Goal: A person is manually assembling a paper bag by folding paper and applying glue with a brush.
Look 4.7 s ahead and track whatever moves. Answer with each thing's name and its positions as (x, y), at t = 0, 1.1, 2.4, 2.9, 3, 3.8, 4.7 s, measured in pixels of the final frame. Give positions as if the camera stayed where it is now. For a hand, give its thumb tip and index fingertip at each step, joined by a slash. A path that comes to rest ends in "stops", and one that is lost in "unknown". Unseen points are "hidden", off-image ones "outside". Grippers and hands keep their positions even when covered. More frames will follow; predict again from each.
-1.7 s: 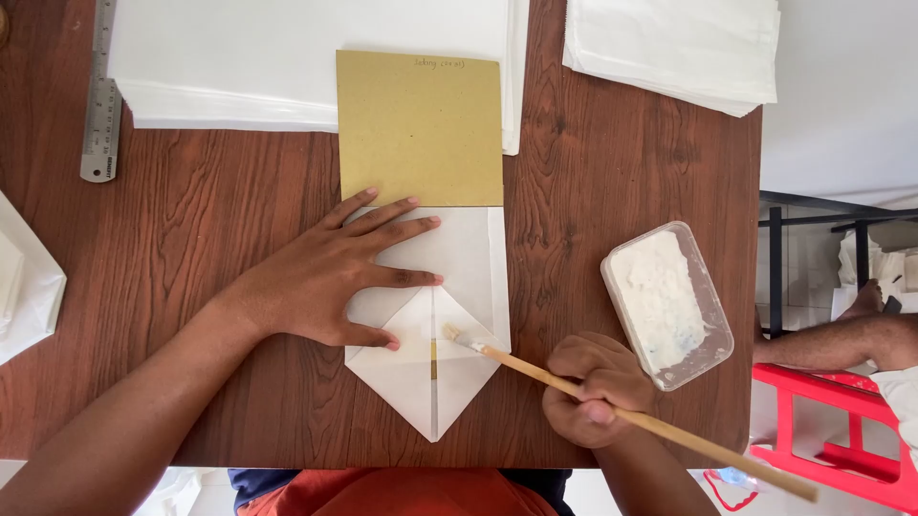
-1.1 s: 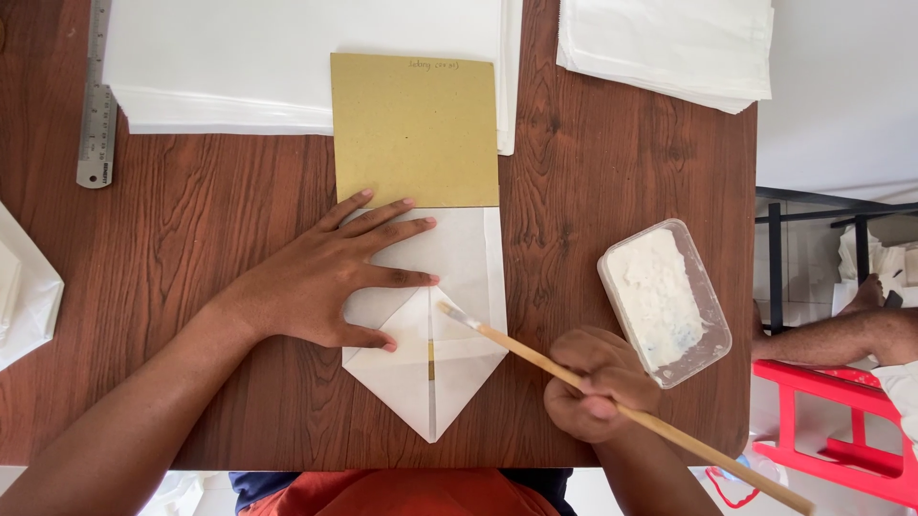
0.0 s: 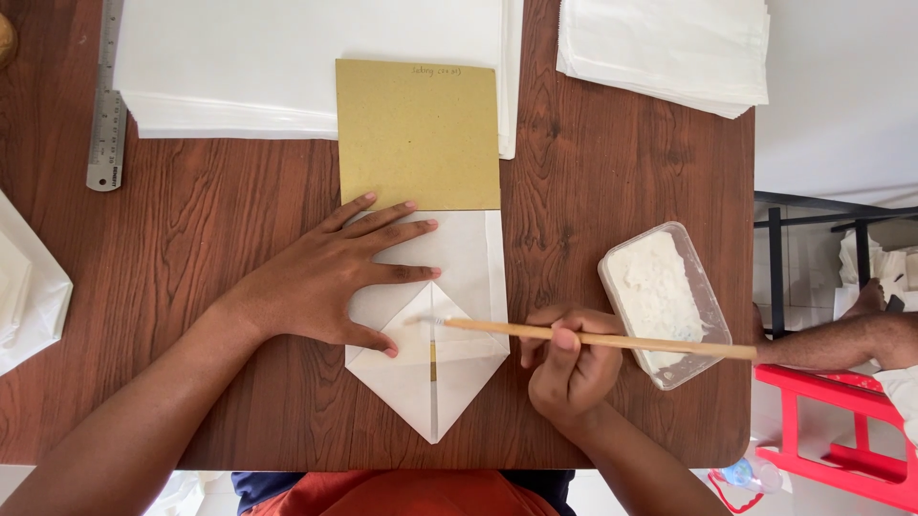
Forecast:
wooden glue brush: (585, 338) (627, 419) (577, 430) (599, 372) (610, 385) (780, 284) (690, 284)
white paper bag with yellow card insert: (427, 295) (428, 295) (429, 295) (428, 296) (428, 296) (439, 294) (451, 296)
left hand: (398, 357)/(438, 275) (399, 354)/(439, 273) (396, 358)/(438, 274) (396, 358)/(439, 275) (395, 359)/(438, 276) (409, 327)/(440, 275) (451, 307)/(444, 306)
right hand: (567, 331)/(555, 337) (609, 410)/(595, 397) (530, 416)/(542, 404) (570, 357)/(562, 362) (584, 377)/(577, 367) (776, 258)/(754, 269) (728, 272)/(714, 256)

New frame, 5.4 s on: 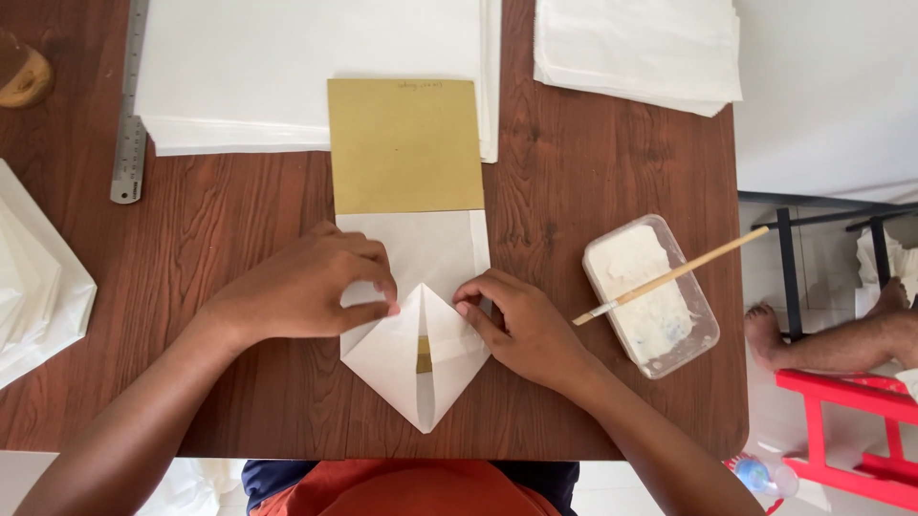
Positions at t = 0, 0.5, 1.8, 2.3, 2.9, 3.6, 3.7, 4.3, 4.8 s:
left hand: (390, 313)/(382, 308) (376, 323)/(366, 325) (368, 321)/(360, 322) (363, 324)/(358, 326) (365, 326)/(370, 324) (365, 329)/(367, 333) stops
right hand: (466, 307)/(457, 304) (451, 313)/(449, 316) (439, 317)/(433, 301) (445, 318)/(441, 315) (446, 319)/(431, 317) (416, 338)/(405, 338) (413, 341)/(407, 343) (404, 368)/(418, 369) (412, 351)/(413, 348)

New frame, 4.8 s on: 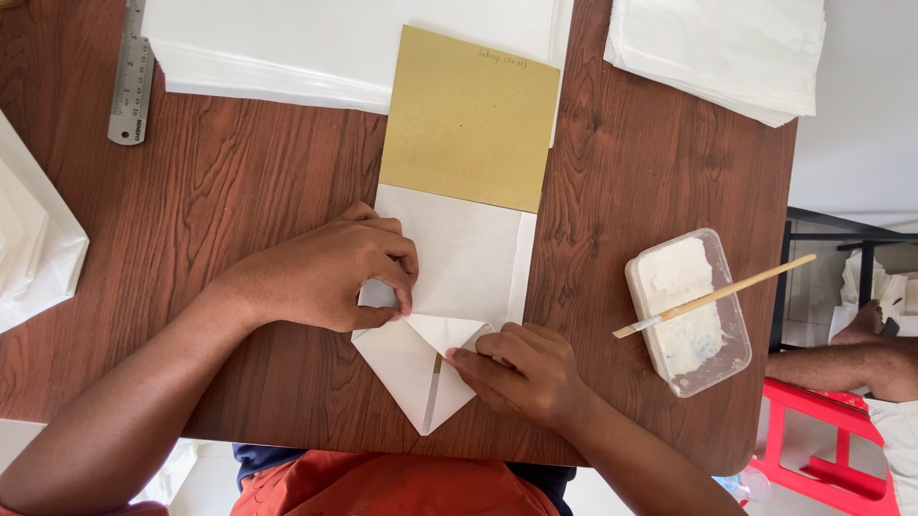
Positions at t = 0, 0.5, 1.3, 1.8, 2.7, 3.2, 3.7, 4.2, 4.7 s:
left hand: (396, 323)/(401, 323) (389, 321)/(400, 324) (420, 335)/(391, 323) (426, 346)/(397, 323) (399, 323)/(416, 326) (427, 355)/(416, 329) (426, 356)/(418, 328) (410, 323)/(436, 278) (417, 321)/(431, 219)
right hand: (453, 352)/(457, 351) (444, 358)/(461, 365) (439, 389)/(444, 370) (461, 330)/(463, 311) (471, 348)/(447, 365) (478, 344)/(457, 335) (478, 326)/(476, 293) (489, 324)/(447, 334) (516, 360)/(472, 369)

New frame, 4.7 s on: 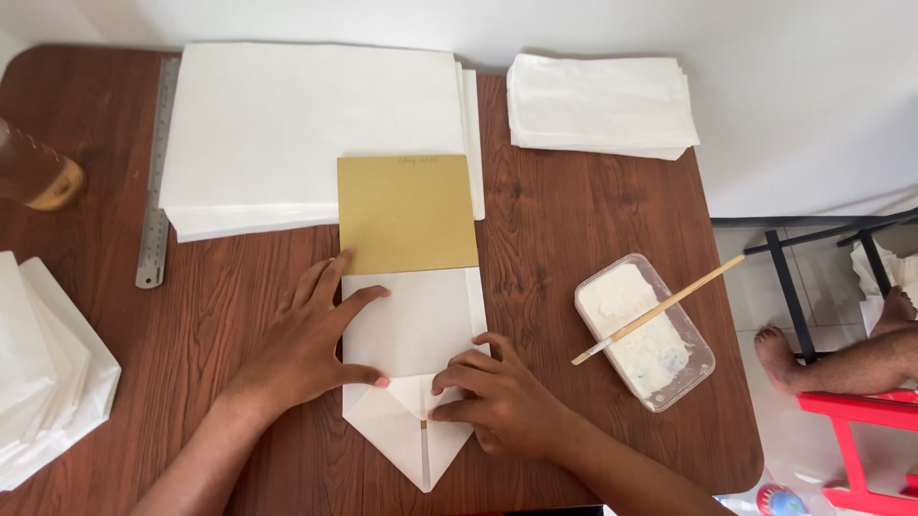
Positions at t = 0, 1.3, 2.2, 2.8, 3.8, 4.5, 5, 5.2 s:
wooden glue brush: (658, 310) (658, 310) (651, 308) (770, 306) (837, 348) (818, 322) (677, 308) (601, 333)
white paper bag with yellow card insert: (416, 351) (423, 368) (422, 323) (370, 285) (370, 285) (370, 285) (412, 280) (416, 277)
left hand: (387, 385)/(386, 296) (364, 397)/(327, 344) (412, 306)/(343, 233) (370, 353)/(345, 309) (315, 394)/(289, 353) (331, 381)/(315, 343) (407, 323)/(390, 228) (411, 331)/(397, 226)
right hand: (478, 402)/(436, 417) (768, 338)/(761, 329) (723, 289)/(689, 307) (843, 296)/(799, 305) (891, 350)/(837, 352) (898, 324)/(852, 329) (764, 290)/(728, 295) (618, 334)/(597, 329)

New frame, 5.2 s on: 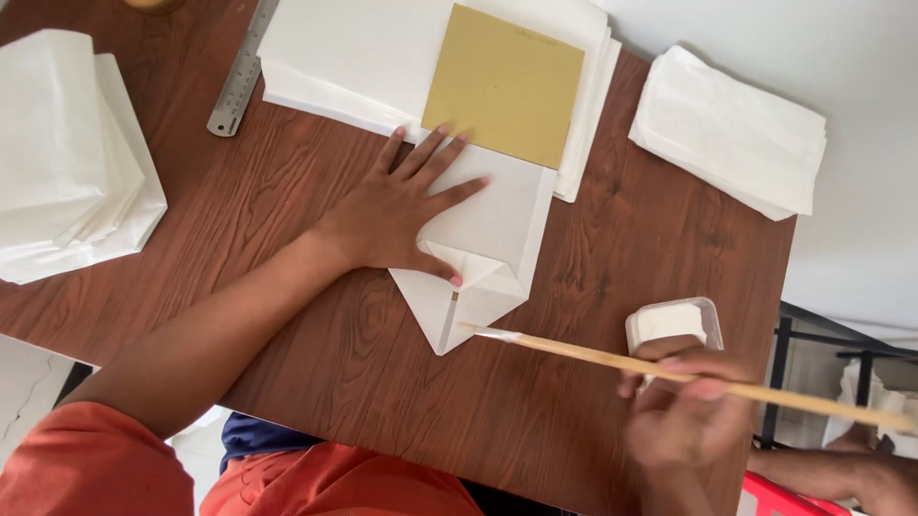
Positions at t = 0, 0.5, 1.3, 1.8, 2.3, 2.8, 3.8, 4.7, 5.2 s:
wooden glue brush: (688, 377) (533, 413) (524, 423) (521, 415) (520, 402) (525, 414) (600, 398) (554, 423) (573, 408)
right hand: (709, 386)/(674, 367) (547, 398)/(552, 440) (545, 422)/(551, 443) (564, 446)/(565, 442) (568, 437)/(551, 420) (548, 450)/(537, 427) (620, 388)/(637, 379) (592, 448)/(576, 441) (606, 440)/(593, 415)

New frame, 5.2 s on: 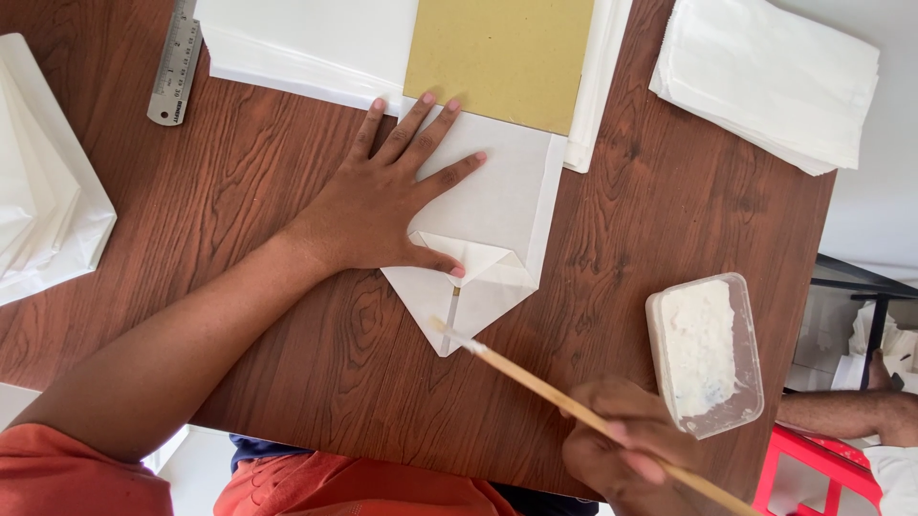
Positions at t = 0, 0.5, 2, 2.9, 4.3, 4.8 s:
wooden glue brush: (602, 426) (607, 416) (671, 401) (599, 453) (752, 329) (724, 310)
left hand: (464, 279)/(485, 150) (464, 279)/(486, 151) (463, 278)/(487, 151) (462, 281)/(485, 150) (451, 267)/(487, 167) (446, 217)/(460, 181)
right hand: (642, 465)/(626, 433) (641, 442)/(609, 414) (685, 399)/(659, 381) (618, 473)/(589, 456) (805, 311)/(838, 334) (763, 296)/(811, 300)

